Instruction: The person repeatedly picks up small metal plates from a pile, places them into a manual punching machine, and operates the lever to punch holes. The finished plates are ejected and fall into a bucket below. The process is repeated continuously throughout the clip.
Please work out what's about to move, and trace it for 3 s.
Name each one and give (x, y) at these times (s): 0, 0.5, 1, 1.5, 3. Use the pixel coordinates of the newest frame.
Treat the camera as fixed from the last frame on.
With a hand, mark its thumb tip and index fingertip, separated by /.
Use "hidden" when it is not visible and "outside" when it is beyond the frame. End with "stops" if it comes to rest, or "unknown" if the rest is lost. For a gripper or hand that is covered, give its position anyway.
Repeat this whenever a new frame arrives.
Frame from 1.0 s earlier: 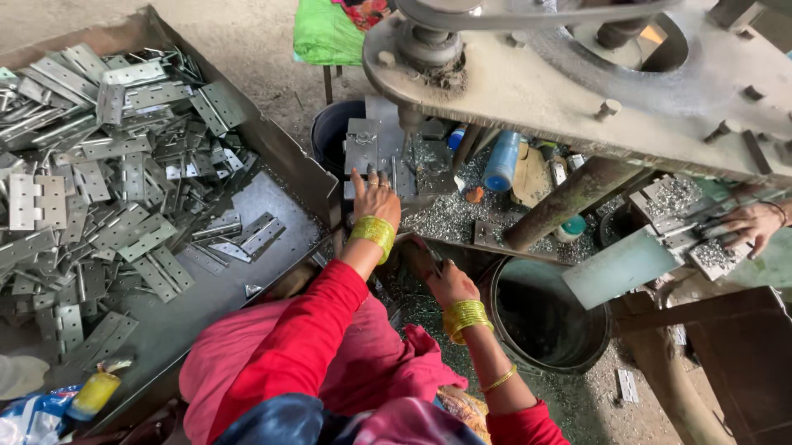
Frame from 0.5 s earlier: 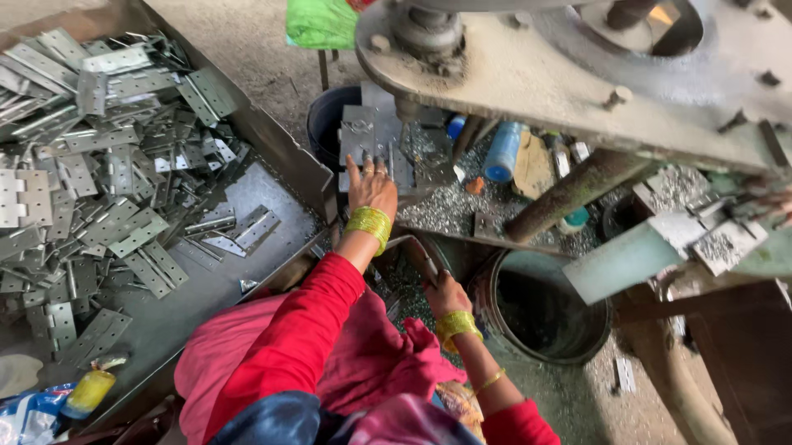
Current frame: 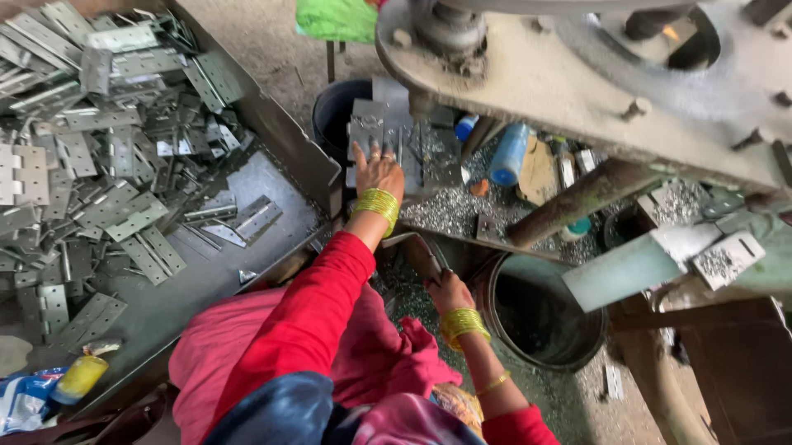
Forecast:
bent metal machine lever: (429, 256) (429, 255) (432, 262) (422, 215) (423, 219)
steel hinge plate: (398, 145) (398, 137) (393, 128) stops
steel hinge plate: (256, 219) (256, 219) (256, 219) (255, 217) (396, 176)
left hand: (395, 174)/(394, 162) (392, 167)/(392, 156) (404, 159)/(400, 138) (261, 242)/(253, 223) (393, 209)/(391, 206)
right hand: (430, 276)/(441, 274) (429, 276)/(440, 272) (430, 285)/(443, 286) (443, 233)/(454, 228) (421, 241)/(435, 229)

